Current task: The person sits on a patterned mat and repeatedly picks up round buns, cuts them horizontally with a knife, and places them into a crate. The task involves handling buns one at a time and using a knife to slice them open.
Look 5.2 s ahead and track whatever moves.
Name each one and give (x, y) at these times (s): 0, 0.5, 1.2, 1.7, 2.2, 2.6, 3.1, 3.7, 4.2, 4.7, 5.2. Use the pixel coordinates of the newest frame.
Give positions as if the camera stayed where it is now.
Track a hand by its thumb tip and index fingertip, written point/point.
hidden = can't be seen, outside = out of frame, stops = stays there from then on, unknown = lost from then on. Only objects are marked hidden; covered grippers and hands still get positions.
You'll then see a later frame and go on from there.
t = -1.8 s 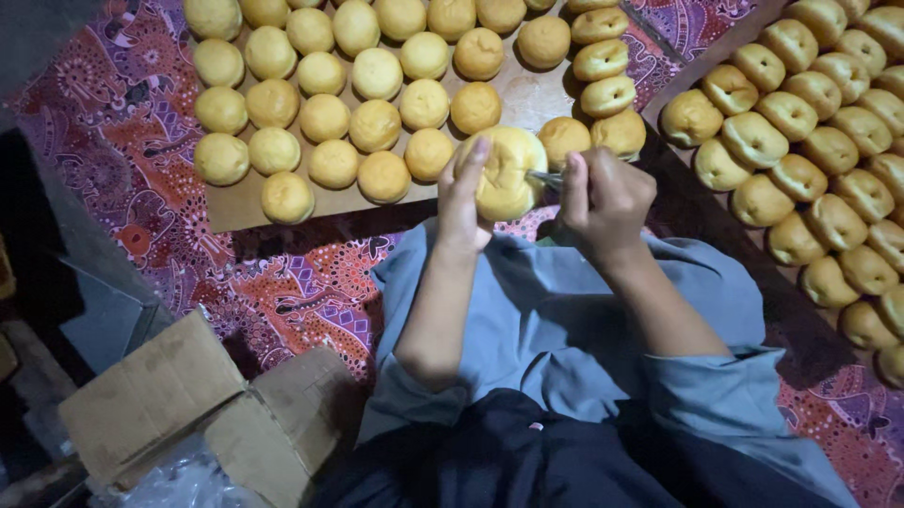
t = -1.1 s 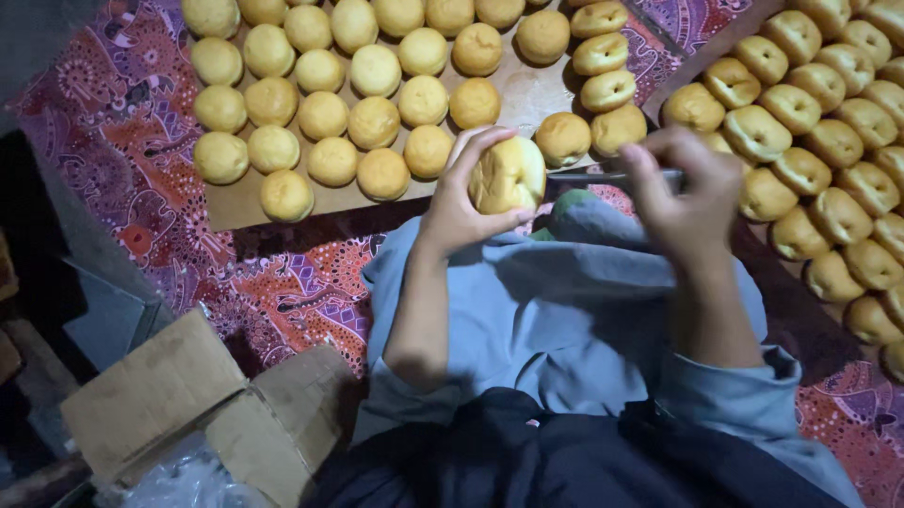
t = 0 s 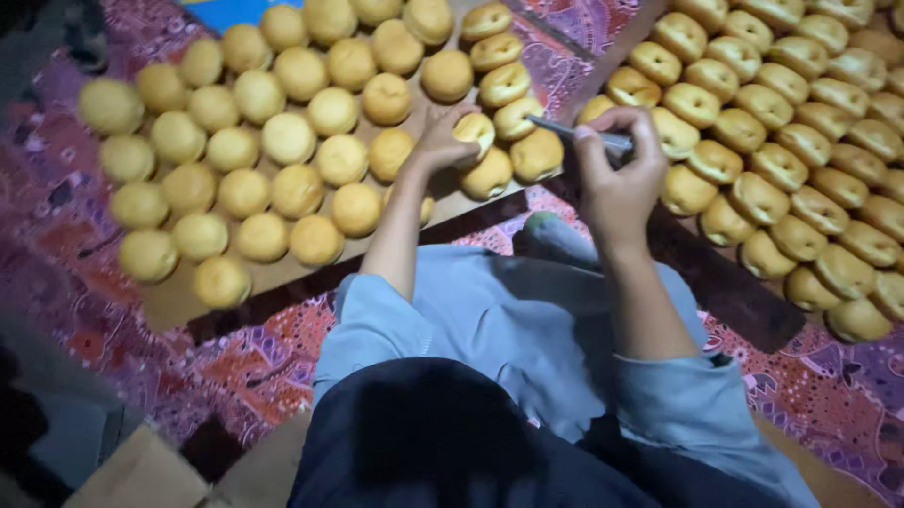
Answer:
small metal knife: (579, 134) (568, 111) (503, 124) (432, 185) (456, 184) (457, 187) (457, 173) (457, 172) (461, 164) (551, 99) (543, 75)
golden round bun: (446, 75) (446, 75) (413, 119) (381, 172) (417, 204) (423, 203) (425, 204) (428, 198) (433, 193) (439, 111) (458, 103)
left hand: (478, 150)/(478, 109) (473, 117)/(469, 95) (392, 121)/(380, 103) (342, 154)/(360, 131) (427, 177)/(423, 152) (432, 171)/(432, 150) (432, 171)/(430, 152) (424, 163)/(418, 150) (431, 162)/(429, 142) (443, 136)/(443, 81) (446, 118)/(462, 87)
right hand: (583, 127)/(597, 130) (570, 102)/(582, 105) (501, 125)/(523, 118) (460, 184)/(468, 189) (444, 181)/(458, 193) (443, 183)/(459, 197) (450, 169)/(462, 181) (457, 157)/(466, 171) (456, 151)/(470, 168) (576, 60)/(576, 83) (562, 40)/(559, 61)

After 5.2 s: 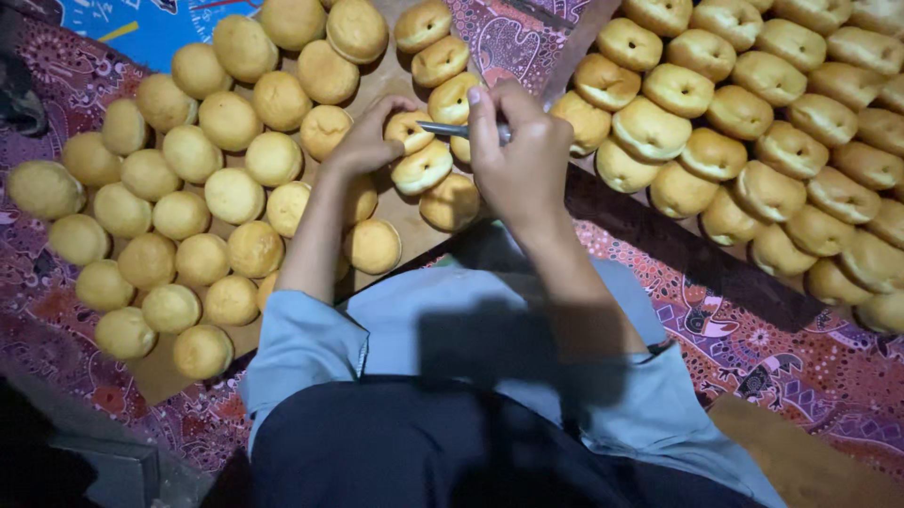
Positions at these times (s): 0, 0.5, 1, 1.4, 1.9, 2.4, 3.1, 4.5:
small metal knife: (463, 130) (457, 102) (417, 119) (329, 278) (360, 283) (350, 302) (358, 261) (472, 124)
golden round bun: (356, 28) (366, 27) (327, 123) (266, 291) (305, 322) (318, 311) (347, 283) (376, 100)
left hand: (402, 144)/(413, 107) (357, 24)/(327, 9) (307, 111)/(290, 86) (234, 271)/(257, 227) (321, 273)/(322, 244) (314, 268)/(321, 243) (338, 245)/(341, 221) (324, 69)/(292, 66)
right hand: (475, 90)/(480, 109) (472, 63)/(474, 81) (421, 111)/(436, 113) (346, 277)/(355, 276) (347, 276)/(363, 282) (353, 286)/(365, 289) (352, 251)/(363, 255) (495, 86)/(489, 101)

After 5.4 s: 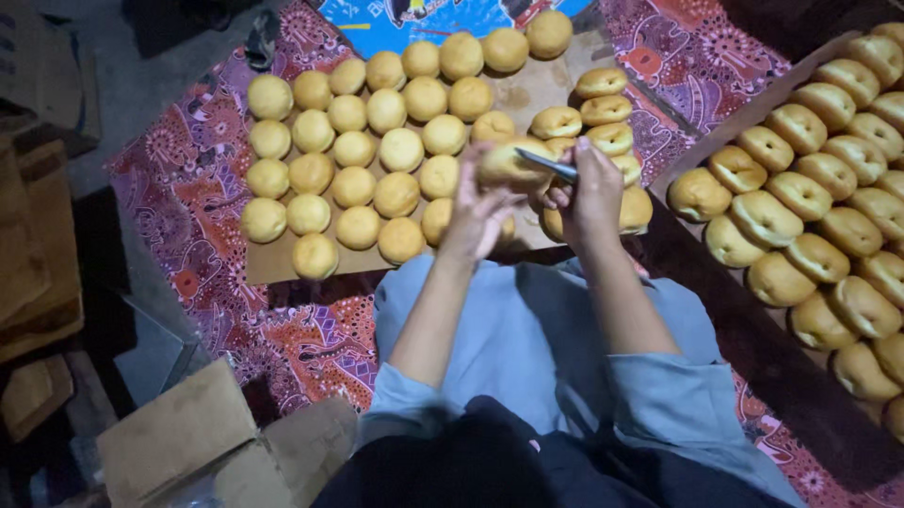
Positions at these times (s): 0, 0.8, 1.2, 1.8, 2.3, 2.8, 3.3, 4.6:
small metal knife: (548, 164) (541, 189) (534, 191) (550, 194) (563, 187) (651, 176) (750, 162) (651, 135)
golden brown round bun: (514, 164) (474, 179) (500, 202) (516, 199) (538, 218) (605, 193) (534, 113) (552, 113)
golden round bun: (548, 34) (548, 34) (548, 34) (548, 34) (548, 34) (548, 34) (548, 34) (560, 50)
left hand: (512, 192)/(490, 145) (452, 155)/(464, 136) (509, 177)/(513, 158) (516, 173)/(520, 156) (543, 187)/(545, 171) (604, 230)/(605, 156) (521, 133)/(542, 94) (565, 68)/(547, 59)
right hand: (587, 143)/(570, 162) (577, 175)/(572, 188) (541, 182)/(542, 197) (558, 181)/(557, 191) (565, 190)/(565, 202) (644, 166)/(639, 182) (803, 167)/(768, 179) (670, 132)/(664, 137)

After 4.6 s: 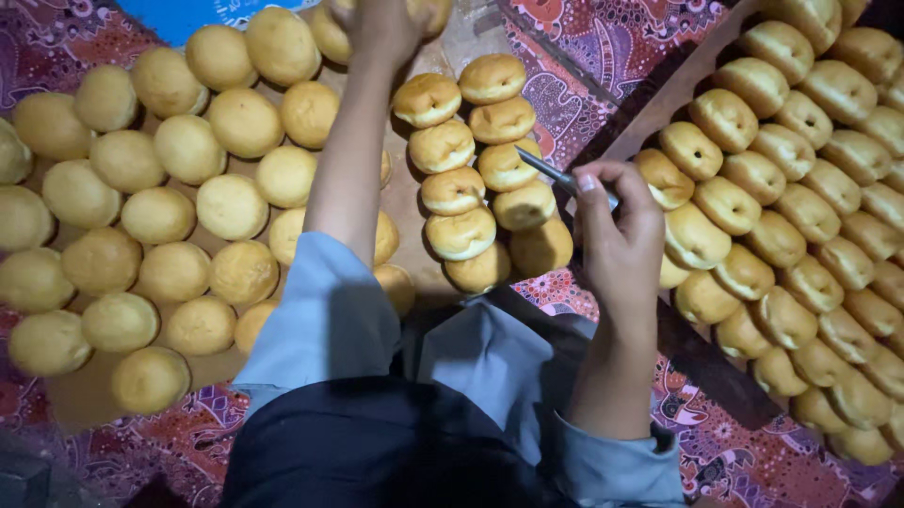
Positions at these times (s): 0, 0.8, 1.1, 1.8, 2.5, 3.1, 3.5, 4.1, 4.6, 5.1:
small metal knife: (562, 176) (541, 240) (518, 302) (492, 350) (487, 337) (509, 328) (522, 322) (544, 264) (487, 130) (475, 111)
golden brown round bun: (427, 99) (427, 99) (427, 99) (427, 99) (427, 99) (427, 99) (427, 99) (427, 99) (437, 114) (439, 101)
golden round bun: (421, 11) (420, 191) (412, 338) (400, 448) (410, 450) (460, 426) (487, 322) (420, 72) (413, 84) (412, 70)
left hand: (436, 19)/(409, 5) (391, 125)/(385, 93) (380, 239)/(384, 204) (442, 323)/(430, 285) (452, 327)/(444, 288) (467, 308)/(460, 274) (471, 306)/(483, 232) (397, 84)/(418, 38) (430, 113)/(411, 54) (447, 108)/(419, 49)
right hand: (586, 176)/(578, 177) (554, 254)/(553, 237) (537, 316)/(537, 299) (515, 334)/(513, 339) (501, 322)/(499, 327) (521, 308)/(517, 310) (556, 297)/(556, 299) (571, 240)/(571, 243) (490, 132)/(496, 123) (479, 103)/(488, 101)

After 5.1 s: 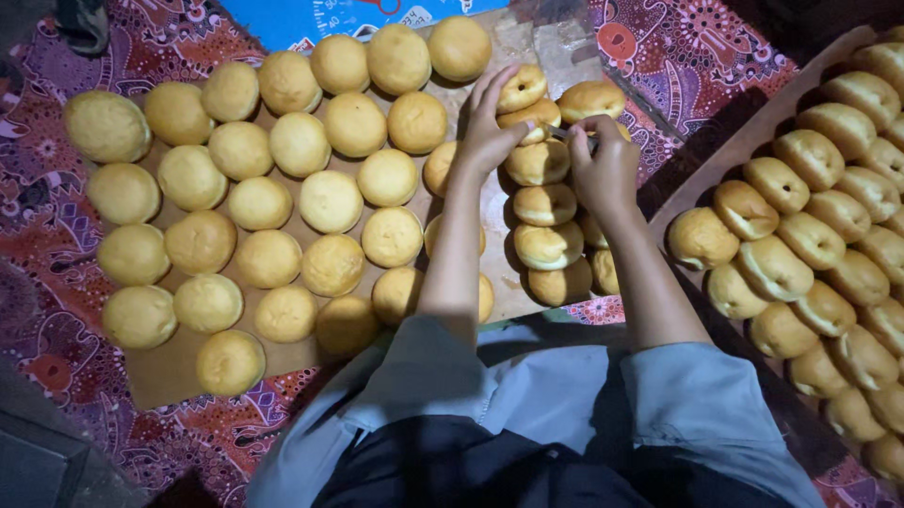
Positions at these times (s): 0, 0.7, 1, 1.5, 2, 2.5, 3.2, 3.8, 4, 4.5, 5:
small metal knife: (568, 134) (557, 127) (583, 126) (581, 132) (561, 121) (585, 153) (627, 208) (586, 297) (557, 359) (514, 366) (524, 355)
golden brown round bun: (533, 120) (537, 116) (543, 120) (540, 118) (539, 118) (534, 113) (519, 88) stops
golden round bun: (520, 87) (537, 86) (533, 87) (530, 85) (530, 84) (534, 80) (509, 47) stops
golden round bun: (482, 298) (482, 298) (482, 298) (482, 298) (482, 298) (482, 298) (482, 298) (470, 303) (450, 321) (459, 327) (462, 325)
left hand: (529, 128)/(515, 69) (541, 129)/(535, 69) (537, 127)/(525, 67) (532, 133)/(502, 72) (535, 134)/(500, 72) (534, 131)/(504, 68) (452, 266)/(413, 249) (483, 315)/(465, 265) (424, 317)/(422, 276) (435, 312)/(449, 276) (473, 313)/(477, 283)
right hand: (574, 127)/(582, 126) (547, 129)/(559, 123) (589, 121)/(595, 116) (587, 140)/(594, 126) (576, 132)/(576, 126) (553, 135)/(549, 127) (606, 216)/(637, 212) (607, 300)/(603, 290) (580, 363)/(575, 357) (548, 378)/(551, 377) (541, 341)/(541, 349)

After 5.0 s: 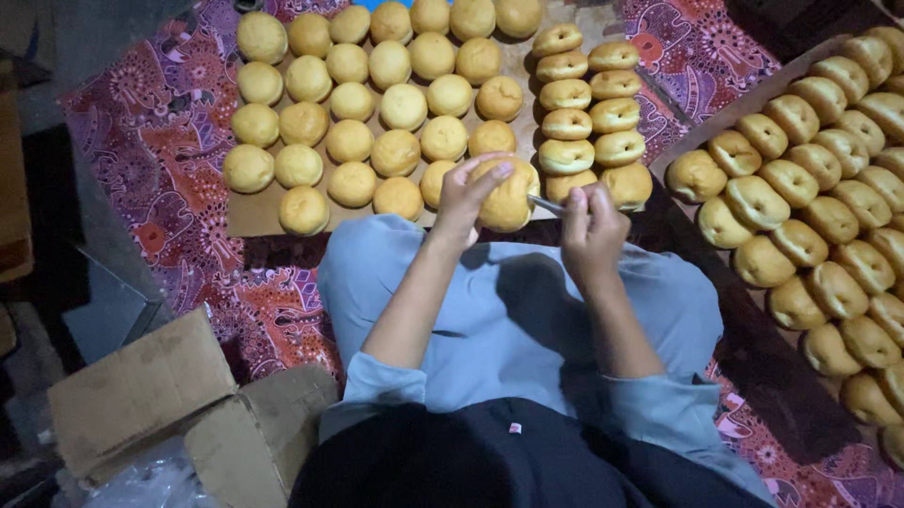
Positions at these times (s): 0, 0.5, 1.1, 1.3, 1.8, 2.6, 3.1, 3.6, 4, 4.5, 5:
small metal knife: (551, 206) (528, 168) (540, 163) (542, 165) (541, 163) (538, 160) (537, 161) (536, 156) (551, 176) (520, 208) (528, 202)
golden round bun: (506, 193) (487, 180) (496, 179) (499, 179) (498, 177) (497, 178) (497, 179) (496, 177) (504, 178) (489, 192) (497, 192)
left hand: (516, 174)/(521, 163) (484, 152)/(485, 144) (487, 148)/(488, 139) (491, 149)/(491, 140) (492, 148)/(492, 139) (488, 144)/(487, 138) (487, 145)/(487, 136) (487, 141)/(486, 132) (503, 149)/(502, 136) (507, 167)/(497, 160) (513, 165)/(510, 158)
right hand: (565, 189)/(565, 204) (625, 191)/(660, 159) (648, 328)/(718, 289) (664, 292)/(694, 272) (708, 272)/(679, 244) outside outside/(874, 358) (898, 464)/(807, 305) (553, 208)/(568, 163) (515, 217)/(527, 204) (522, 216)/(538, 208)

